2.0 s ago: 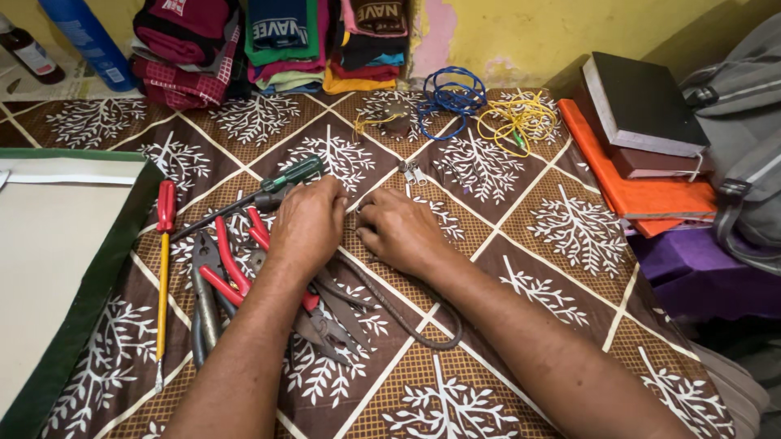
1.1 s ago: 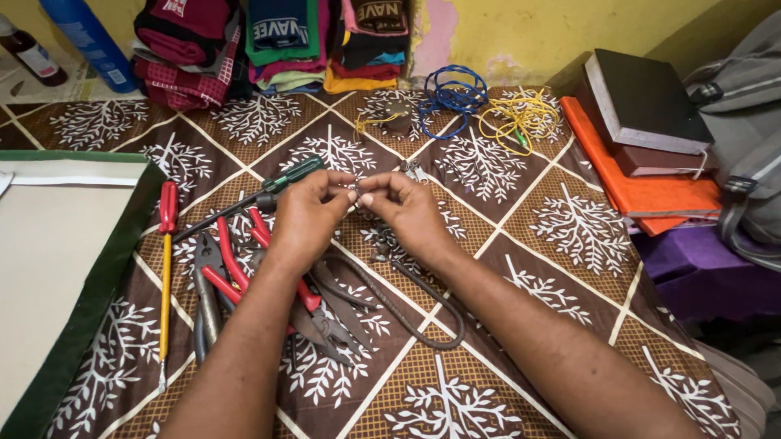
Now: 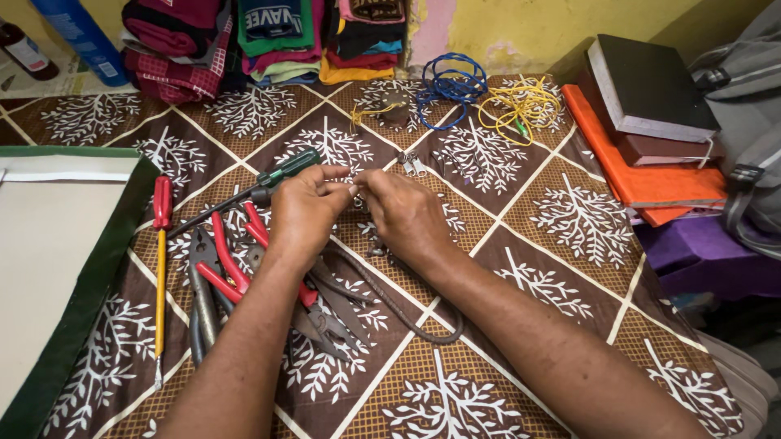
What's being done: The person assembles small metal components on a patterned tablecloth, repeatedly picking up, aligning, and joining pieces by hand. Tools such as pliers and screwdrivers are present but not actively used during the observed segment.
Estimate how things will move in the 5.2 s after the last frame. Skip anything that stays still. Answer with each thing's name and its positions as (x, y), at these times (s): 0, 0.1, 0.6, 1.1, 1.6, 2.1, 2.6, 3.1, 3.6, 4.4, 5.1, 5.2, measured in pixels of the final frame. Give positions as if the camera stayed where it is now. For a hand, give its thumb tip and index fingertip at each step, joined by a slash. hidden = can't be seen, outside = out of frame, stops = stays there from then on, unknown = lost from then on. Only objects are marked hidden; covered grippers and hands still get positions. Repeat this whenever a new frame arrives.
small metal bolt: (355, 183) (355, 183) (351, 184) (351, 186) (358, 188) (360, 183) (359, 182) (359, 184) (365, 183) (362, 192) (418, 158) hidden
left hand: (353, 189)/(350, 173) (351, 190)/(348, 172) (347, 185)/(345, 165) (344, 180)/(341, 162) (330, 165)/(324, 149) (357, 185)/(357, 170) (359, 186)/(356, 162) (361, 190)/(361, 167) (364, 187)/(359, 180) (358, 189)/(355, 182) (408, 165)/(405, 137) (433, 173)/(433, 135)
right hand: (363, 192)/(363, 183) (365, 193)/(364, 183) (361, 196)/(364, 187) (359, 197)/(355, 181) (364, 190)/(361, 186) (367, 187)/(365, 183) (369, 184)/(360, 172) (366, 185)/(359, 181) (368, 180)/(369, 165) (370, 192)/(375, 185) (424, 159)/(430, 159) (455, 149)/(458, 151)

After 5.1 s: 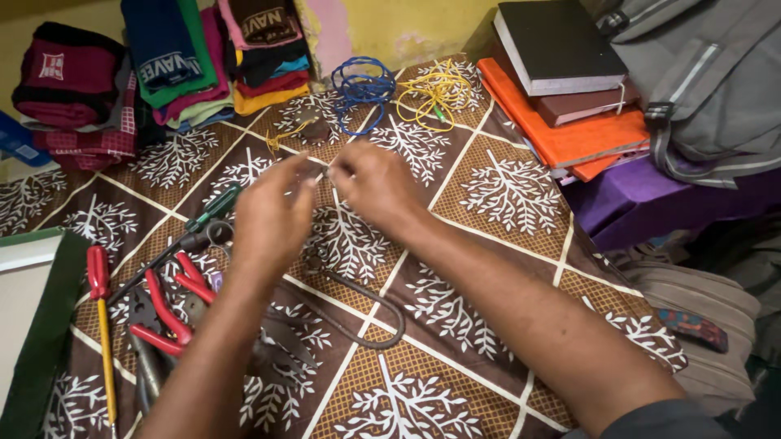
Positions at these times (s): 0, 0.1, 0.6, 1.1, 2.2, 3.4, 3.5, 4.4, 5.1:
left hand: (314, 182)/(305, 156) (343, 184)/(333, 147) (397, 193)/(387, 161) (394, 193)/(387, 165) (398, 191)/(385, 166) (399, 194)/(377, 160) (393, 195)/(369, 164) (251, 262)/(250, 241) (250, 254)/(249, 240)
right hand: (332, 172)/(340, 170) (361, 154)/(367, 155) (405, 158)/(413, 160) (398, 166)/(410, 164) (407, 159)/(412, 153) (397, 160)/(398, 155) (394, 160)/(394, 153) (299, 251)/(295, 240) (266, 239)/(260, 234)

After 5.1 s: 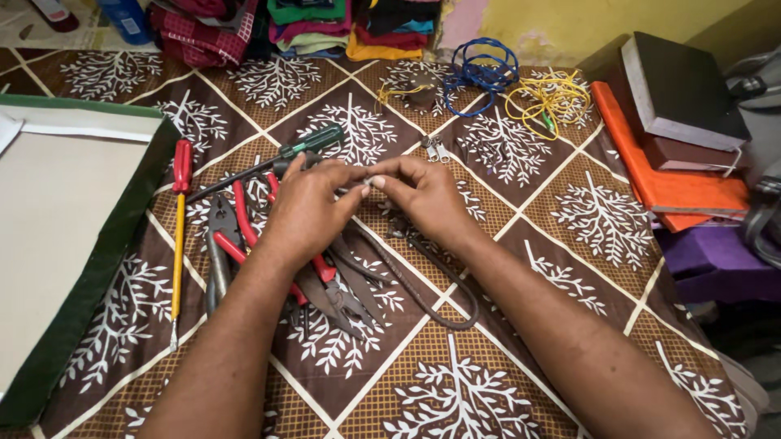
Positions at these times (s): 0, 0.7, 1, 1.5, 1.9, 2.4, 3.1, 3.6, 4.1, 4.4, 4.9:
left hand: (364, 189)/(364, 176) (359, 180)/(353, 170) (355, 179)/(351, 166) (357, 181)/(353, 168) (360, 185)/(356, 171) (359, 184)/(358, 170) stops
right hand: (377, 181)/(370, 174) (378, 177)/(374, 167) (377, 195)/(383, 184) (378, 180)/(368, 167) (380, 179)/(369, 167) (380, 178)/(371, 167) (377, 182)/(370, 165) (380, 176)/(371, 167) stops

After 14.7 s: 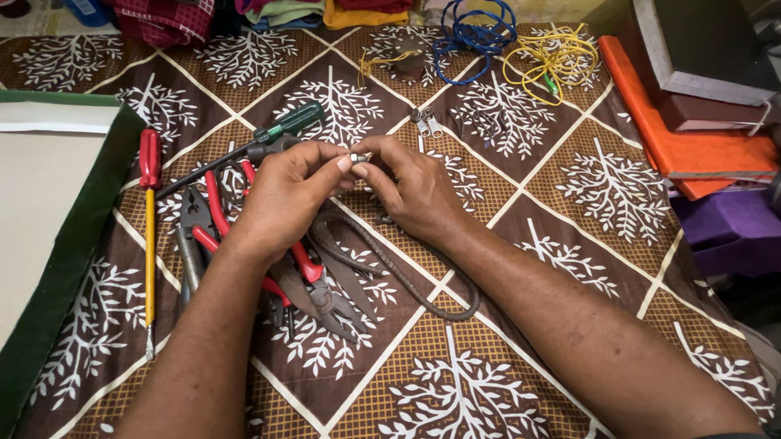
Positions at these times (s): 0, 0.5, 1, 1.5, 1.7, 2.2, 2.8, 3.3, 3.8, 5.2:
small metal bolt: (359, 159) (357, 159) (357, 161) (359, 157) (360, 157) (369, 157) (461, 137) (478, 148) (455, 151) hidden
small metal hex nut: (355, 159) (354, 159) (354, 161) (355, 157) (356, 157) (367, 157) (461, 137) (478, 148) (455, 151) hidden
left hand: (344, 159)/(354, 161) (342, 159)/(352, 160) (342, 157)/(354, 163) (345, 158)/(355, 163) (345, 156)/(356, 164) (358, 154)/(360, 150) (455, 150)/(457, 122) (440, 166)/(447, 139) (402, 192)/(401, 170) (356, 183)/(361, 177)
right hand: (358, 169)/(362, 145) (360, 170)/(362, 146) (359, 173)/(361, 148) (360, 168)/(362, 146) (362, 168)/(364, 149) (371, 169)/(372, 148) (460, 143)/(461, 127) (482, 156)/(481, 139) (462, 158)/(457, 143) (420, 154)/(416, 142)

